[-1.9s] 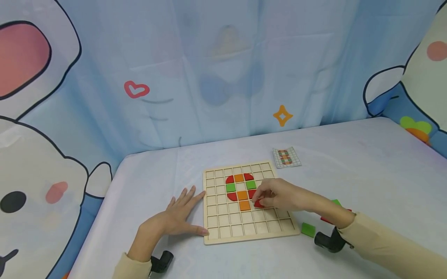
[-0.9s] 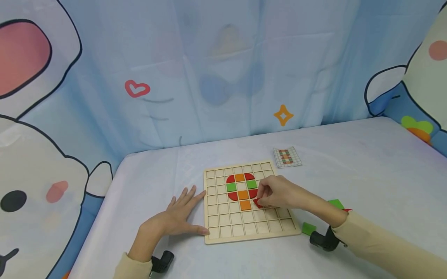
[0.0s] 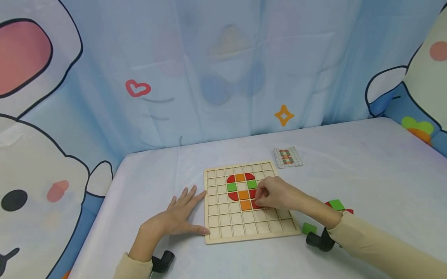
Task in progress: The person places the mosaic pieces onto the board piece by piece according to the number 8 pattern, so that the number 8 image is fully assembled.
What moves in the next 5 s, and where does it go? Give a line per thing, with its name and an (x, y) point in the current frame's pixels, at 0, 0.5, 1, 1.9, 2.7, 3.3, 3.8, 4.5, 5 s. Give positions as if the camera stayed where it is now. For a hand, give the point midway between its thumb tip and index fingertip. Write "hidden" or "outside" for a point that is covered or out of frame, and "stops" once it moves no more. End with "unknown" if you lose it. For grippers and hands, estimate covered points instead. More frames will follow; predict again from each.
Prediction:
red quarter-circle tile: (328, 221) (328, 221) (328, 221) (329, 218) (328, 220) (329, 223) (330, 224) (331, 226) (301, 211)
right hand: (267, 202) (267, 203) (295, 208) (329, 218) (335, 219) (337, 222) (338, 223) (337, 225) (306, 215)

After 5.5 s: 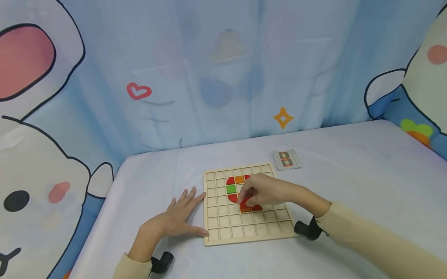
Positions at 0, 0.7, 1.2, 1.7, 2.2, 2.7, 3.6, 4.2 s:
red quarter-circle tile: (244, 204) (234, 208) stops
right hand: (256, 203) (245, 208) (244, 208) (244, 209) (247, 209) (283, 224) (246, 206) (246, 208)

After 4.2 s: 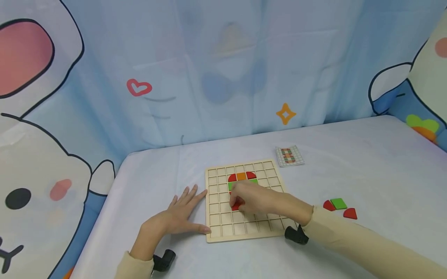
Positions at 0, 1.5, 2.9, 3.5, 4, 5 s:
green square tile: hidden (311, 229) (289, 224) (259, 213) stops
right hand: (248, 206) (319, 225) (297, 225) (267, 213) stops

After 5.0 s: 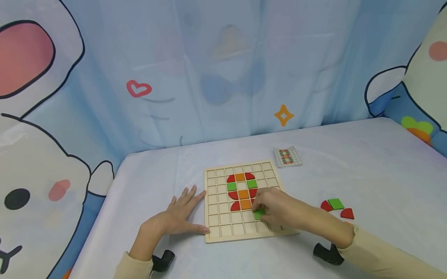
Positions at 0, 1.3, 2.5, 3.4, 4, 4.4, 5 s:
green square tile: (336, 204) (336, 204) (333, 206) (240, 217) (235, 217) stops
right hand: (267, 216) (340, 205) (335, 207) (249, 217) stops

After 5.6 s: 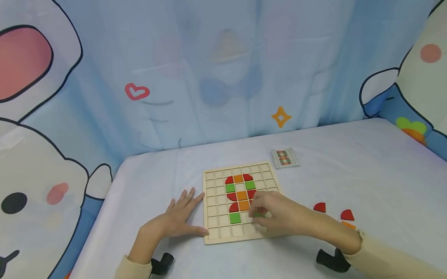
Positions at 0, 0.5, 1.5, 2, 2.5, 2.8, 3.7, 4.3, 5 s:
red quarter-circle tile: (320, 208) (320, 208) (322, 207) (324, 210) (327, 211) (319, 211) (281, 224) (261, 226) (261, 226)
right hand: (263, 219) (324, 212) (328, 208) (331, 212) (329, 212) (324, 214) (287, 222) (269, 224) (270, 224)

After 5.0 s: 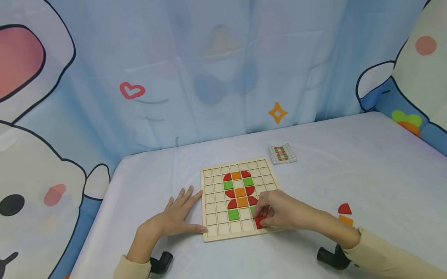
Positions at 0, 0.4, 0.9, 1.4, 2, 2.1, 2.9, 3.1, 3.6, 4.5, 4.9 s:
red quarter-circle tile: (344, 209) (344, 209) (344, 209) (344, 210) (344, 210) (343, 210) (345, 210) (341, 206) (293, 211) (253, 220) (246, 222)
right hand: (269, 220) (268, 221) (268, 223) (307, 207) (351, 210) (352, 210) (348, 210) (342, 208) (296, 216) (260, 224) (255, 227)

